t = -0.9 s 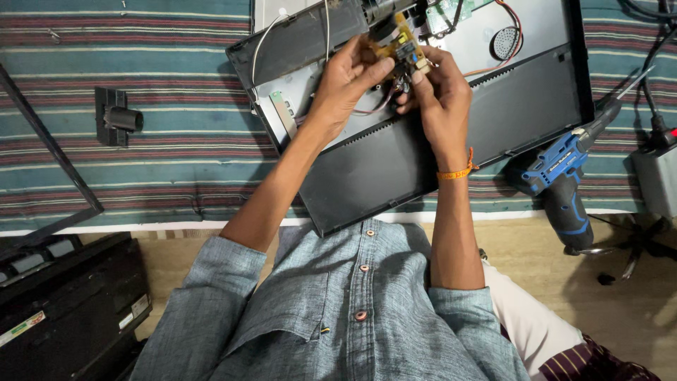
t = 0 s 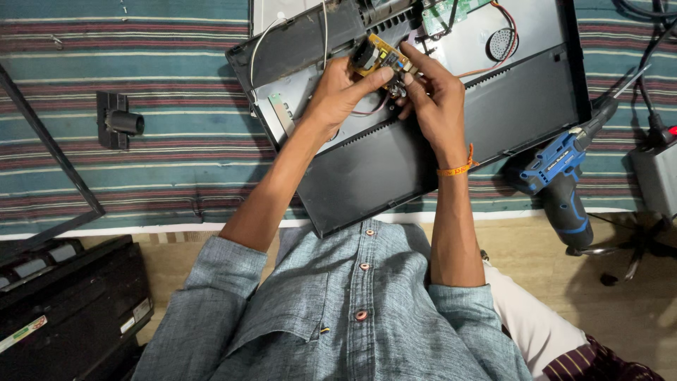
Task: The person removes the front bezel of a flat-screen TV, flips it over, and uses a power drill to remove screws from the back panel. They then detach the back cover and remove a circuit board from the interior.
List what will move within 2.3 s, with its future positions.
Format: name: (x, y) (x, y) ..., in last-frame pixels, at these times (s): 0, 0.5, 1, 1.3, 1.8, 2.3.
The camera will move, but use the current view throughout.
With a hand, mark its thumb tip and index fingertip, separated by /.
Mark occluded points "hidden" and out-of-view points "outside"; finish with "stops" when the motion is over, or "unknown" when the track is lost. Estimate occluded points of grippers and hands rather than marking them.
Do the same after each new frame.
left hand: (387, 76)/(389, 71) (377, 66)/(379, 55) (336, 34)/(357, 43) (296, 66)/(307, 52) (182, 142)/(176, 130) (219, 159)/(201, 146)
right hand: (405, 77)/(403, 43) (449, 102)/(447, 83) (524, 228)/(525, 225) (472, 210)/(472, 197) (381, 227)/(381, 219) (393, 251)/(383, 241)

